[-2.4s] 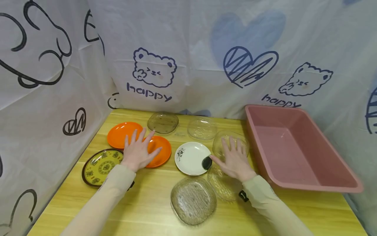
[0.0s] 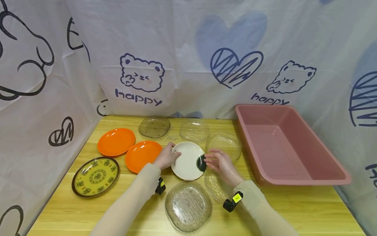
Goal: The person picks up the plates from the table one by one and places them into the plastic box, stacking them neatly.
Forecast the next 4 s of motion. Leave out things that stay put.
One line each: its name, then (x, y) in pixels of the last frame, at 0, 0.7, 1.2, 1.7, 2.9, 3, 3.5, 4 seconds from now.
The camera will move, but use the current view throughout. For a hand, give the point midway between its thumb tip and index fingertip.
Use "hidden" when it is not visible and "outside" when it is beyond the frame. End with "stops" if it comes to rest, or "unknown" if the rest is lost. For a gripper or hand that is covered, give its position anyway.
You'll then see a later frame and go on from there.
white plate with dark green patch: (188, 161) (183, 154) (190, 151) (197, 150) (215, 141) (220, 137) (250, 123) (271, 124)
left hand: (179, 149) (171, 143) (177, 139) (182, 141) (191, 136) (194, 135) (222, 140) (256, 158)
right hand: (209, 151) (209, 150) (209, 146) (208, 145) (226, 139) (231, 135) (260, 124) (279, 123)

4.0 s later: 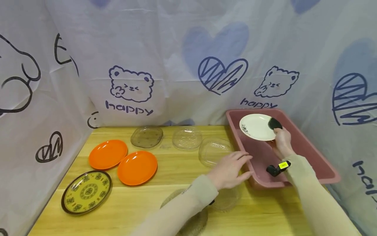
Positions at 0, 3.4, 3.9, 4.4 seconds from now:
white plate with dark green patch: (260, 127) hidden (263, 150) (263, 150)
left hand: (248, 161) (251, 173) (251, 173) (240, 161)

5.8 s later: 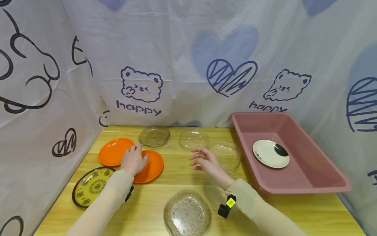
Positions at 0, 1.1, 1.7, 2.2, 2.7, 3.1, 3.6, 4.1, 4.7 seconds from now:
orange plate: (145, 167) (147, 167) (155, 167) (158, 169) (162, 167) (166, 168) (171, 161) (183, 155) (191, 152)
left hand: (147, 148) (146, 151) (155, 155) (156, 159) (156, 158) (156, 156) (162, 152) (172, 146) (178, 145)
right hand: (192, 153) (182, 159) (183, 159) (183, 161) (185, 161) (188, 161) (192, 159) (199, 151) (204, 146)

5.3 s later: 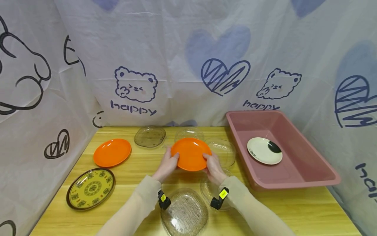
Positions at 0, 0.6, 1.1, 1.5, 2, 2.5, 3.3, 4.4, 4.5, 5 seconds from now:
orange plate: (191, 155) (194, 155) (197, 151) (203, 142) (222, 127) (242, 125) (259, 131) (263, 138) (264, 140) (264, 144)
left hand: (177, 147) (175, 146) (173, 142) (177, 140) (194, 138) (217, 143) (247, 160) (247, 170) stops
right hand: (200, 150) (203, 150) (207, 148) (212, 139) (231, 126) (249, 124) (264, 131) (267, 138) (267, 138) (270, 142)

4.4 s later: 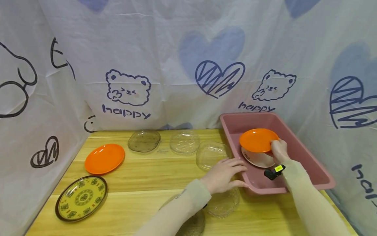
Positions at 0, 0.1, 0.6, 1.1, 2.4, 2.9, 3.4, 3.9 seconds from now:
orange plate: (259, 140) (260, 141) (260, 145) (260, 149) (258, 153) (259, 153) (260, 153) (262, 158)
right hand: (263, 140) (263, 140) (266, 144) (267, 149) (269, 152) unknown

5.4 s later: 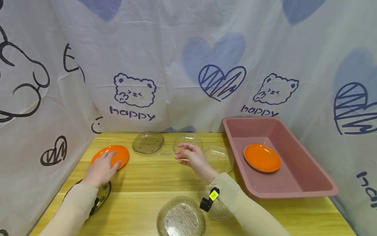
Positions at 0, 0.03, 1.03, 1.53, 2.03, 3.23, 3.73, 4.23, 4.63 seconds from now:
yellow patterned plate with dark rim: (91, 200) (91, 200) (86, 197) (90, 197) (103, 196) (130, 186) (146, 180) (166, 168) (180, 159)
left hand: (122, 155) (120, 155) (99, 174) (100, 179) (109, 178) (127, 174) (140, 170) (158, 159) (169, 150)
right hand: (177, 146) (176, 147) (161, 164) (161, 167) (163, 169) (170, 168) (176, 167) (185, 165) (195, 154)

